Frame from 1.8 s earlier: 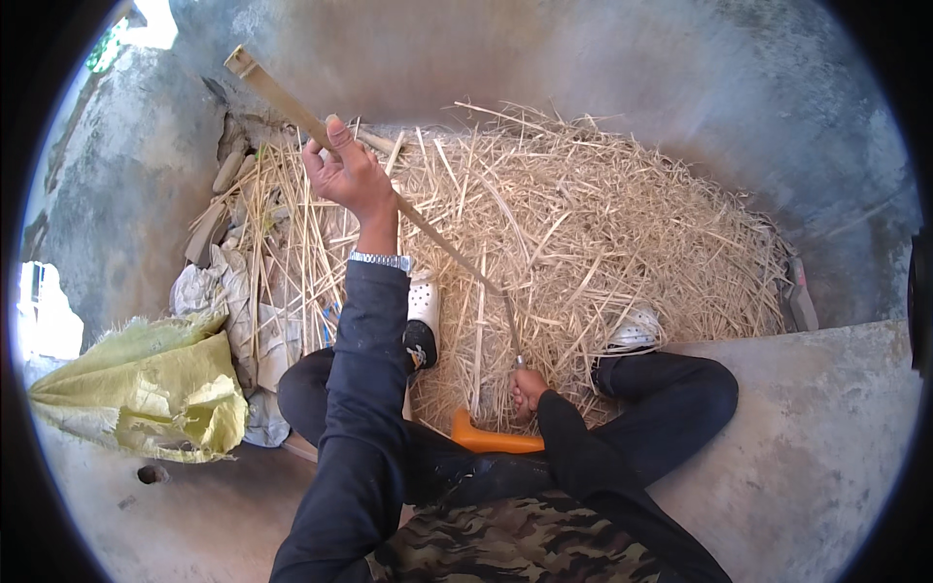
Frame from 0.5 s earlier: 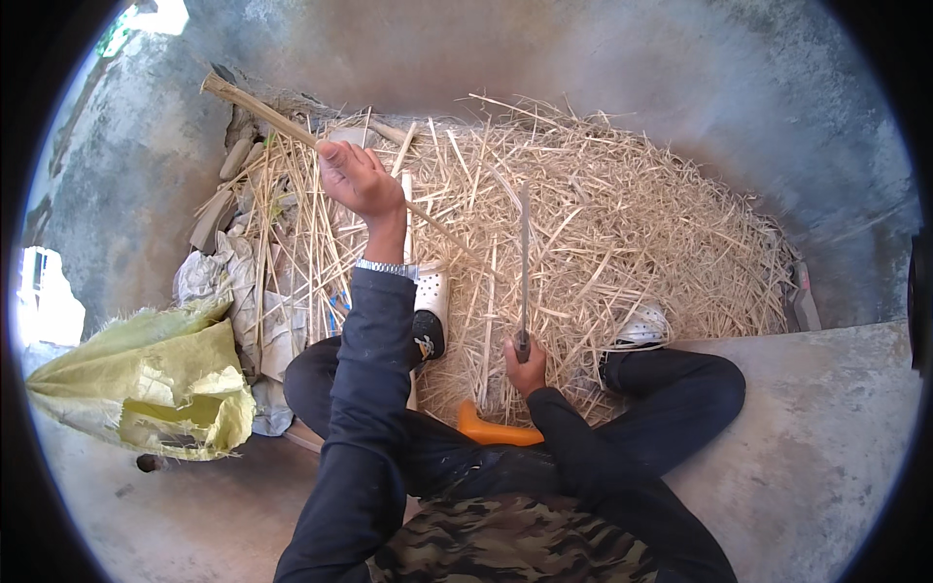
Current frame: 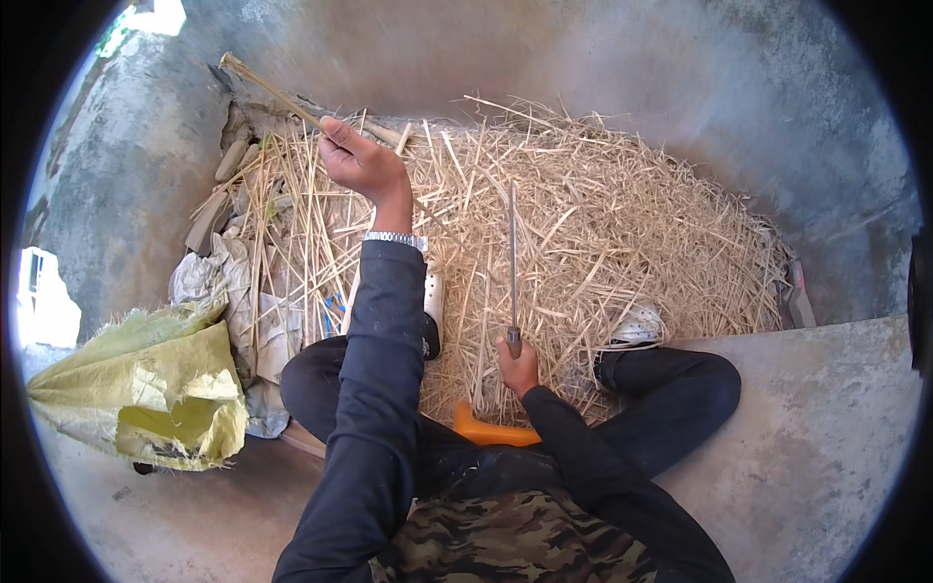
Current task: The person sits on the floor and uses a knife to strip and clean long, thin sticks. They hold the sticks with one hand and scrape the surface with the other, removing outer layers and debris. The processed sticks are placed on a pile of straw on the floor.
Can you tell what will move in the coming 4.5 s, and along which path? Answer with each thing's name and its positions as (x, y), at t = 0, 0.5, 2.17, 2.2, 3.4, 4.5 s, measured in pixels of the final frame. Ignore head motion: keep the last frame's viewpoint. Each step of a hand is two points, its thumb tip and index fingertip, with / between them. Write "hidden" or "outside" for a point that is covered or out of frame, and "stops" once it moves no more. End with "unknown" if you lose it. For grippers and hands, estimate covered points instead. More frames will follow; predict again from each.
long flat bamboo strip: (372, 157) (368, 152) (412, 198) (410, 199) (437, 189) (202, 202)
long metal machete: (513, 271) (517, 266) (520, 323) (518, 322) (517, 324) (546, 354)
left hand: (330, 122)/(359, 139) (333, 111)/(360, 132) (324, 146)/(368, 159) (324, 146)/(367, 159) (362, 119)/(405, 134) (42, 361)/(56, 302)
right hand: (502, 345)/(505, 354) (505, 343)/(510, 346) (514, 367)/(518, 374) (513, 364)/(517, 372) (515, 369)/(519, 376) (552, 391)/(560, 398)

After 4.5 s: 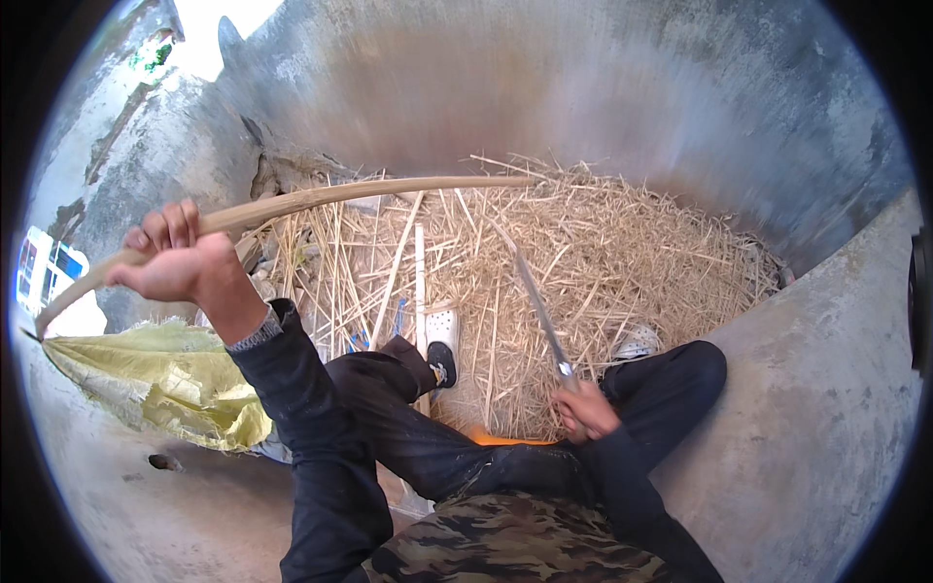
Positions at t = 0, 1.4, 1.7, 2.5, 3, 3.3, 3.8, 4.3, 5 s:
long flat bamboo strip: (299, 200) (471, 229) (476, 243) (370, 217) (459, 125) (579, 45) (536, 209) (549, 231) (568, 230)
long metal machete: (542, 318) (649, 457) (643, 438) (643, 438) hidden hidden hidden hidden hidden
blue utility knife: hidden (582, 459) (582, 459) (706, 390) (538, 271) (598, 149) (674, 189) (612, 193) (606, 210)
left hand: (117, 281)/(157, 236) (206, 291)/(260, 264) (243, 292)/(292, 271) (173, 126)/(212, 125) unknown
right hand: (560, 394)/(568, 400) (574, 489)/(585, 486) (559, 482)/(569, 479) (674, 391)/(686, 393) (476, 301)/(486, 297) (531, 179)/(530, 195) (655, 186)/(646, 196) (599, 191)/(622, 215) (588, 212)/(616, 225)

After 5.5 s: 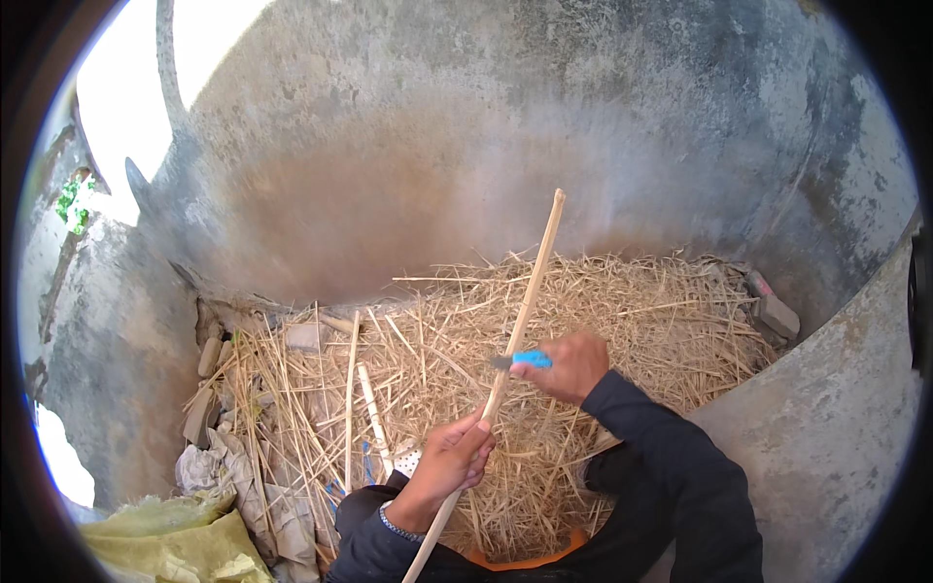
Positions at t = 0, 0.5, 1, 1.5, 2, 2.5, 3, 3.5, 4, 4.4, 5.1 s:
long flat bamboo strip: (500, 388) (504, 389) (527, 418) (555, 439) (434, 505) (476, 427) (485, 404) (478, 410) (496, 414) (537, 443) (478, 425)
blue utility knife: (529, 360) (546, 331) (605, 274) (654, 276) (640, 291) (529, 361) (527, 351) (518, 369) (550, 327) (646, 265) (531, 356)
left hand: (488, 425)/(499, 405) (488, 433)/(501, 414) (508, 457)/(524, 450) (536, 472)/(540, 488) (419, 559)/(433, 543) (482, 422)/(492, 402) (489, 420)/(490, 391) (478, 437)/(475, 408) (491, 455)/(495, 442) (513, 497)/(518, 480) (476, 445)/(487, 422)
right hand: (516, 359)/(559, 358) (529, 346)/(566, 345) (587, 276)/(615, 286) (640, 272)/(661, 289) (625, 274)/(637, 301) (510, 374)/(552, 365) (503, 375)/(553, 364) (503, 377)/(552, 365) (537, 335)/(582, 323) (624, 265)/(649, 280) (515, 368)/(555, 361)

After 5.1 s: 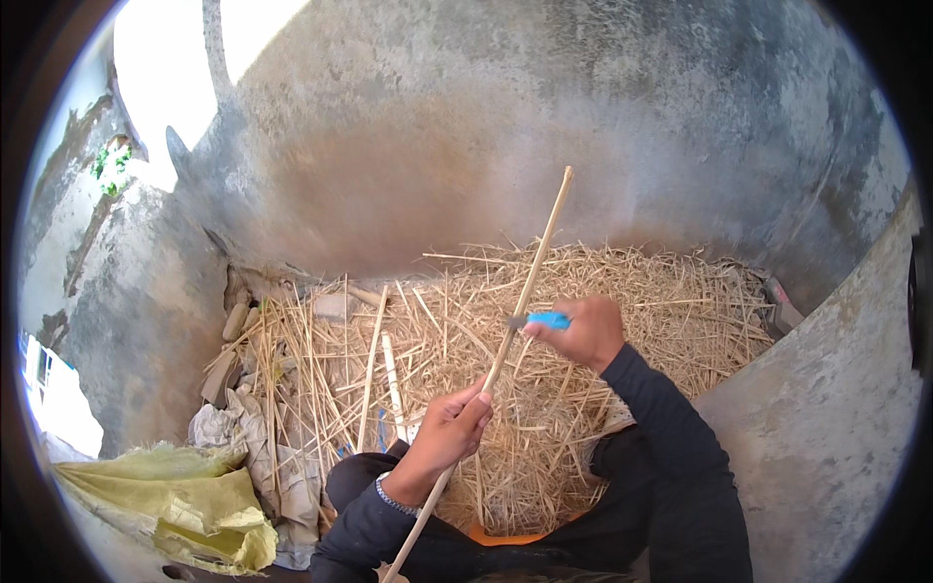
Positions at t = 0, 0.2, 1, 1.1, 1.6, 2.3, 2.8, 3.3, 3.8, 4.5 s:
long flat bamboo strip: (491, 379) (499, 364) (499, 365) (497, 367) (516, 386) (543, 412) (496, 446) (505, 370) (505, 366) (490, 370)
blue utility knife: (545, 321) (544, 319) (527, 346) (533, 330) (589, 280) (663, 254) (692, 269) (549, 324) (549, 326) (539, 317)
left hand: (488, 396)/(500, 379) (497, 389)/(501, 364) (488, 410)/(491, 388) (487, 413)/(489, 386) (496, 435)/(499, 412) (521, 455)/(530, 432) (473, 499)/(483, 506) (504, 386)/(512, 369) (502, 395)/(506, 368) (491, 397)/(495, 373)
right hand: (529, 328)/(567, 330) (522, 337)/(564, 329) (515, 344)/(558, 337) (522, 337)/(565, 332) (561, 296)/(600, 309) (650, 250)/(672, 269) (673, 257)/(678, 290) (526, 341)/(567, 330) (529, 343)/(572, 338) (520, 334)/(565, 328)

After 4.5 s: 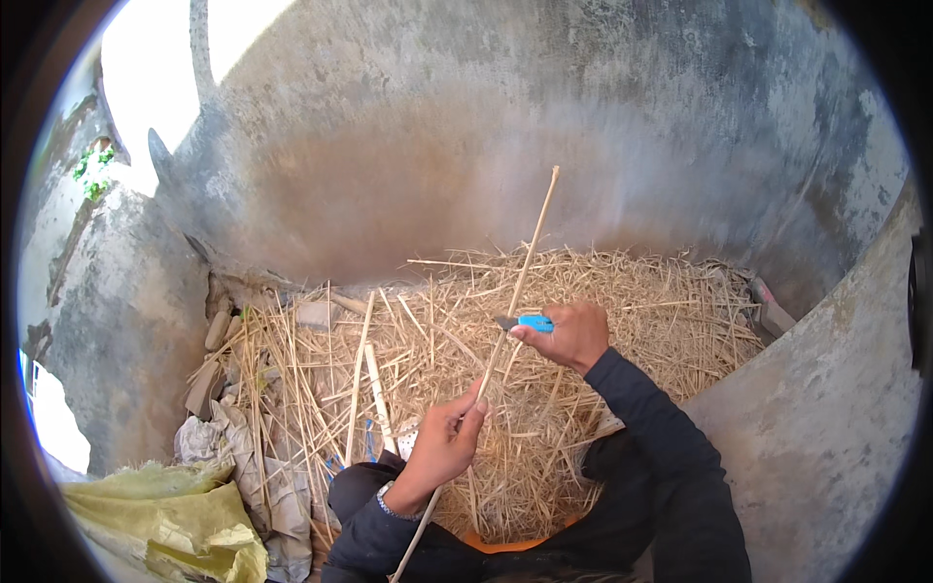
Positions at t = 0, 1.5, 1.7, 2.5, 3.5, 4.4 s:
long flat bamboo strip: (485, 379) (487, 415) (489, 382) (489, 372) (487, 379) (546, 408)
blue utility knife: (532, 324) (646, 266) (570, 309) (519, 344) (546, 314) (650, 261)
left hand: (488, 407)/(490, 382) (470, 472)/(483, 473) (479, 407)/(494, 397) (485, 410)/(489, 382) (479, 419)/(477, 390) (520, 464)/(527, 439)
right hand: (514, 341)/(559, 334) (629, 250)/(642, 286) (552, 315)/(581, 323) (505, 347)/(550, 337) (519, 336)/(567, 332) (639, 252)/(662, 273)

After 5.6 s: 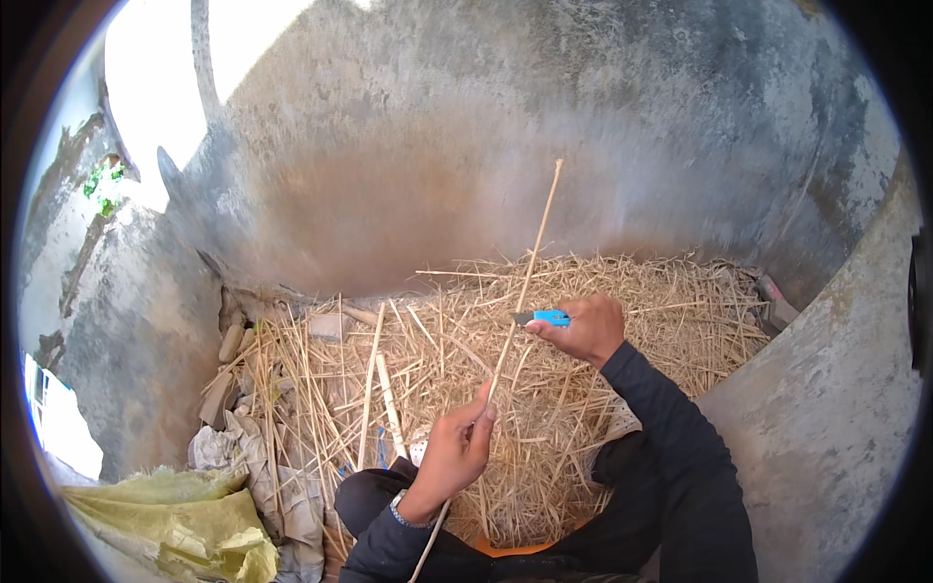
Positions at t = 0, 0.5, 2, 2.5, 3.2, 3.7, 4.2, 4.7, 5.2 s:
long flat bamboo strip: (496, 379) (491, 389) (503, 372) (501, 373) (499, 385) (497, 424) (531, 465) (514, 471) (479, 426)
blue utility knife: (548, 316) (524, 351) (544, 333) (540, 331) (521, 378) (525, 367) (600, 266) (648, 291) (506, 407)
left hand: (493, 417)/(489, 386) (479, 439)/(481, 410) (497, 405)/(508, 384) (497, 406)/(508, 386) (494, 440)/(499, 413) (493, 485)/(496, 459) (511, 530)/(512, 501) (485, 561)/(498, 546) (470, 492)/(477, 467)
right hand: (524, 336)/(568, 338) (504, 366)/(550, 357) (521, 351)/(564, 339) (518, 350)/(563, 335) (508, 386)/(551, 371) (507, 389)/(545, 367) (581, 267)/(615, 281) (632, 255)/(641, 288) (492, 429)/(532, 402)

